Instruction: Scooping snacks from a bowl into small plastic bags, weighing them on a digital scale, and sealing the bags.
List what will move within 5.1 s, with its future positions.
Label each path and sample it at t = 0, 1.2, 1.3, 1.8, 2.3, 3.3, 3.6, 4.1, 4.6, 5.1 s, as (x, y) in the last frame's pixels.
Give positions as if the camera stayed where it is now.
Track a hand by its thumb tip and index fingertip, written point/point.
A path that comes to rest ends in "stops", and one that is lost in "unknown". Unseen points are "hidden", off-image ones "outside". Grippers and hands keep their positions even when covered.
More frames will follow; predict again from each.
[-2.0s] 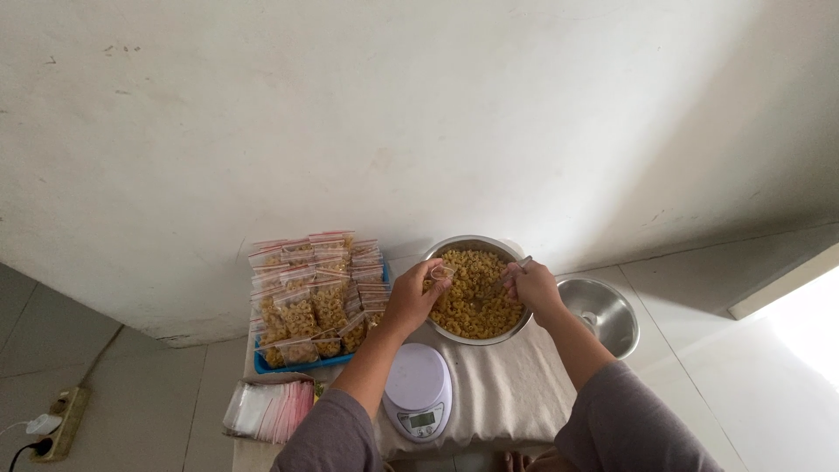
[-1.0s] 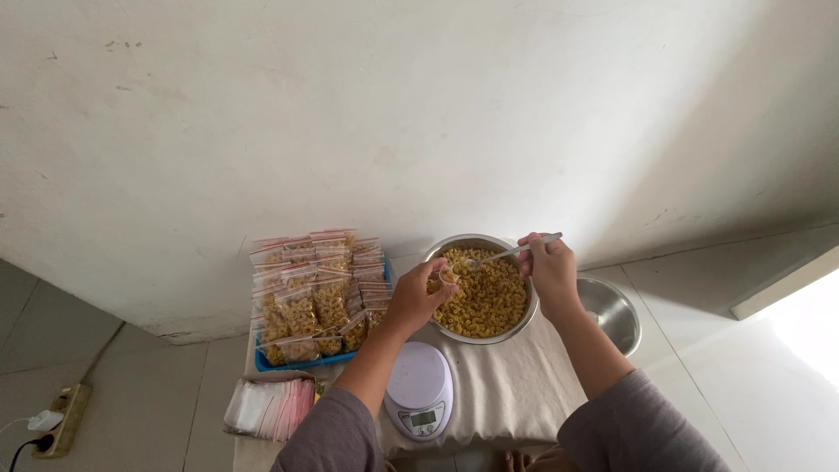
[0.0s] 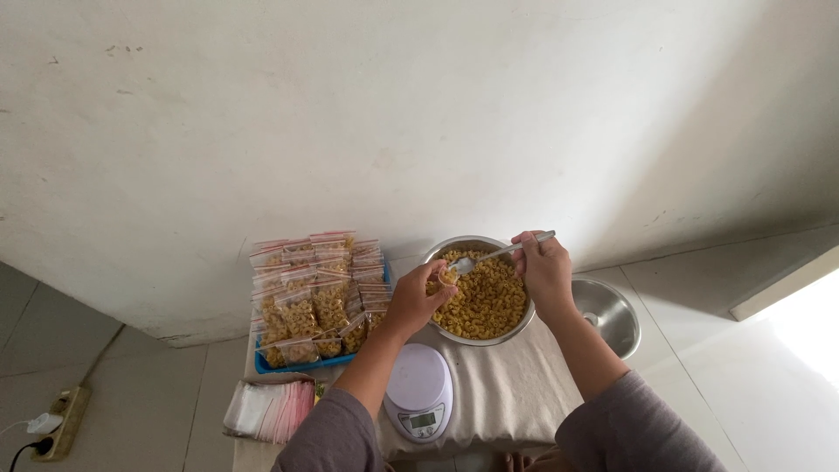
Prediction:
metal spoon: (502, 250) (498, 275) (488, 287) hidden hidden (527, 314) (509, 336) (502, 349) (490, 349) (473, 350)
small zip bag of snacks: (443, 278) (423, 294) (422, 305) (424, 338) (421, 335) (420, 363) (418, 368) (410, 377) (417, 371) (424, 365)
left hand: (456, 287)/(442, 261) (426, 288)/(422, 266) (425, 296)/(420, 276) (424, 317)/(423, 298) (428, 325)/(424, 301) (431, 373)/(423, 348) (433, 373)/(419, 337) (395, 350)/(378, 318) (422, 379)/(406, 341) (434, 379)/(421, 348)
right hand: (531, 235)/(514, 243) (512, 262)/(506, 264) (493, 283)/(487, 278) (448, 318)/(436, 317) (450, 312)/(443, 315) (565, 295)/(553, 300) (543, 313)/(533, 320) (528, 330)/(520, 334) (512, 332)/(508, 334) (491, 335)/(488, 337)

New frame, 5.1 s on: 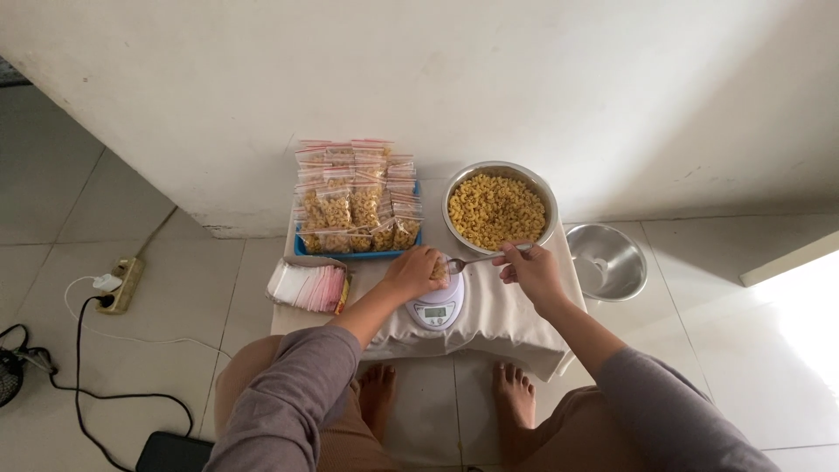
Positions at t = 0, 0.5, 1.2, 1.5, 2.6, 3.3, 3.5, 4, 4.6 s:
metal spoon: (488, 257) (494, 213) (508, 179) (512, 178) (551, 186) (545, 214) (544, 217) (535, 212) (483, 248)
small zip bag of snacks: (439, 271) (442, 234) (446, 189) (444, 190) (436, 261) (430, 271) (430, 271) (437, 266) (443, 269)
left hand: (446, 286)/(437, 259) (453, 248)/(440, 226) (462, 201)/(453, 184) (460, 199)/(450, 183) (448, 275)/(439, 254) (405, 234)/(388, 210) (400, 238)/(384, 213) (444, 277)/(431, 242) (449, 289)/(436, 252)
right hand: (507, 245)/(503, 248) (518, 206)/(510, 207) (539, 164)/(524, 172) (540, 163)/(526, 171) (579, 174)/(568, 178) (577, 200)/(564, 206) (575, 203)/(562, 208) (567, 194)/(555, 200) (496, 228)/(493, 236)

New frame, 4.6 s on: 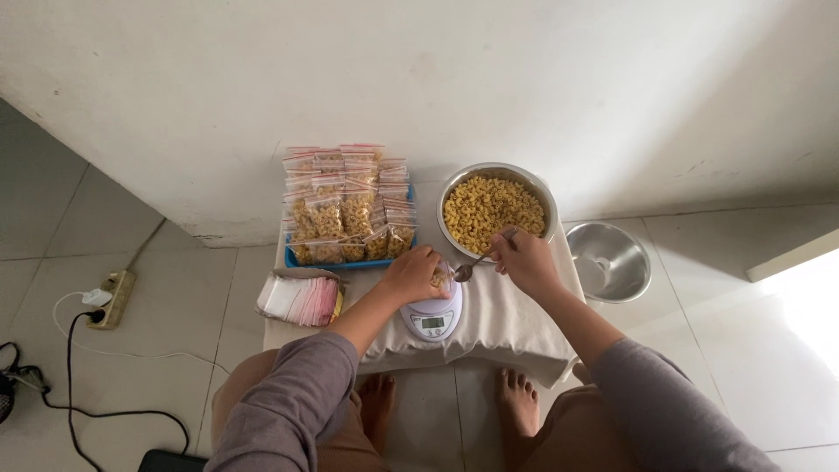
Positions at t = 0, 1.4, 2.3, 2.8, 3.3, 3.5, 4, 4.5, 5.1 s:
metal spoon: (482, 258) (508, 268) (510, 279) (525, 223) (510, 229) (516, 205) (499, 188) stops
small zip bag of snacks: (442, 279) (419, 254) (415, 255) (430, 228) (416, 215) (423, 214) (450, 206) (450, 202) (448, 208)
left hand: (449, 300)/(435, 261) (432, 267)/(425, 241) (428, 267)/(419, 241) (445, 240)/(435, 213) (431, 223)/(421, 201) (436, 227)/(428, 203) (461, 215)/(454, 194) stops
right hand: (496, 237)/(492, 245) (531, 257)/(523, 262) (542, 266)/(530, 274) (565, 210)/(550, 216) (543, 217)/(532, 221) (554, 190)/(539, 195) (524, 173)/(512, 181) (528, 178)/(514, 185) (532, 175)/(520, 181)

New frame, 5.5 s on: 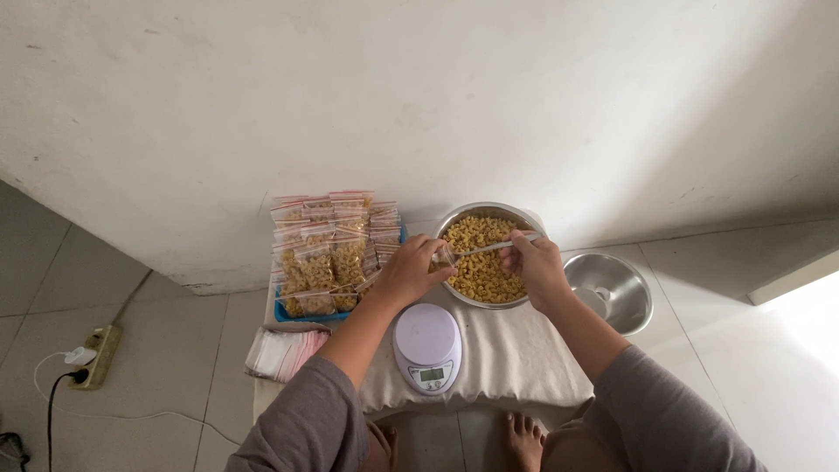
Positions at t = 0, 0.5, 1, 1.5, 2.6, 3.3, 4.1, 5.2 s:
metal spoon: (490, 248) (499, 243) (491, 248) (512, 239) (554, 260) (552, 272) (485, 317) (483, 271)
small zip bag of snacks: (440, 260) (441, 262) (442, 262) (440, 260) (427, 337) (427, 337) (439, 328) (433, 284)
left hand: (455, 271)/(444, 247) (452, 270)/(443, 247) (451, 271)/(443, 249) (449, 269)/(440, 247) (442, 326)/(430, 286) (420, 322)/(406, 289) (446, 349)/(432, 312) (444, 295)/(429, 272)
right hand: (520, 231)/(507, 238) (531, 226)/(518, 233) (519, 232)/(504, 239) (550, 225)/(534, 228) (586, 240)/(573, 245) (585, 252)/(570, 257) (503, 292)/(497, 299) (516, 250)/(504, 256)

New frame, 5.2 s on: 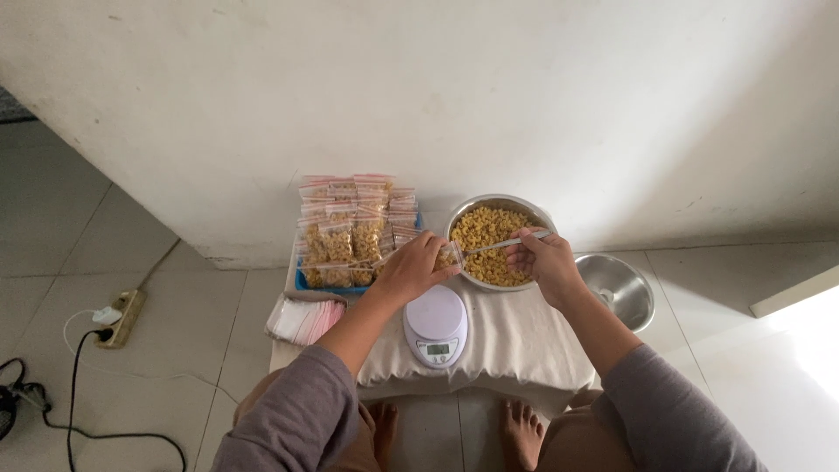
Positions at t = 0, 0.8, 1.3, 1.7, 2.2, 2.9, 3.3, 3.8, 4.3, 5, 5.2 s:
metal spoon: (496, 245) (550, 221) (552, 232) (549, 237) (544, 247) (532, 258) (533, 255) (549, 272) stops
small zip bag of snacks: (447, 257) (438, 268) (444, 301) (433, 304) (433, 304) (441, 303) (434, 301) (442, 231) (425, 200) (430, 214) (430, 216)
left hand: (456, 268)/(443, 247) (450, 278)/(439, 260) (453, 316)/(443, 288) (435, 293)/(423, 263) (416, 296)/(408, 278) (450, 309)/(441, 285) (447, 307)/(443, 291) (447, 223)/(435, 212) (437, 206)/(423, 185) (429, 201)/(425, 191) (428, 200)/(427, 196)
right hand: (528, 231)/(516, 236) (578, 213)/(568, 215) (582, 221)/(570, 225) (578, 224)/(566, 228) (575, 231)/(561, 237) (543, 246)/(540, 250) (547, 240)/(565, 230) (437, 259)/(451, 248) (420, 225)/(420, 217) (423, 222)/(425, 218) (426, 225)/(428, 220)

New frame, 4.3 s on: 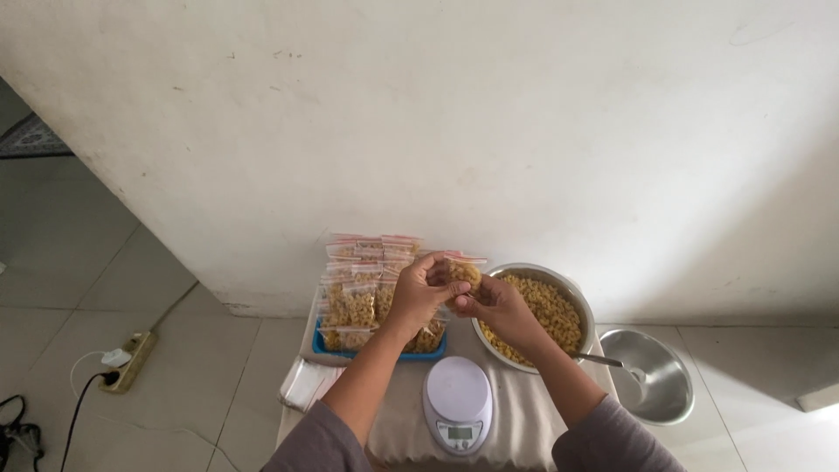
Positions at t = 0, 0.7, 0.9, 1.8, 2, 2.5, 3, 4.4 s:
small zip bag of snacks: (463, 275) (465, 288) (465, 290) (471, 296) (472, 296) (475, 301) (477, 292) (458, 305)
left hand: (474, 283)/(461, 259) (466, 275)/(461, 263) (464, 274)/(462, 269) (471, 274)/(469, 280) (471, 274)/(470, 280) (473, 278)/(475, 279) (471, 270)/(475, 275) (451, 284)/(445, 282)
right hand: (455, 300)/(455, 290) (459, 295)/(459, 291) (461, 299)/(463, 292) (471, 279)/(472, 275) (472, 278)/(474, 276) (479, 279)/(478, 278) (491, 272)/(485, 272) (463, 318)/(468, 311)

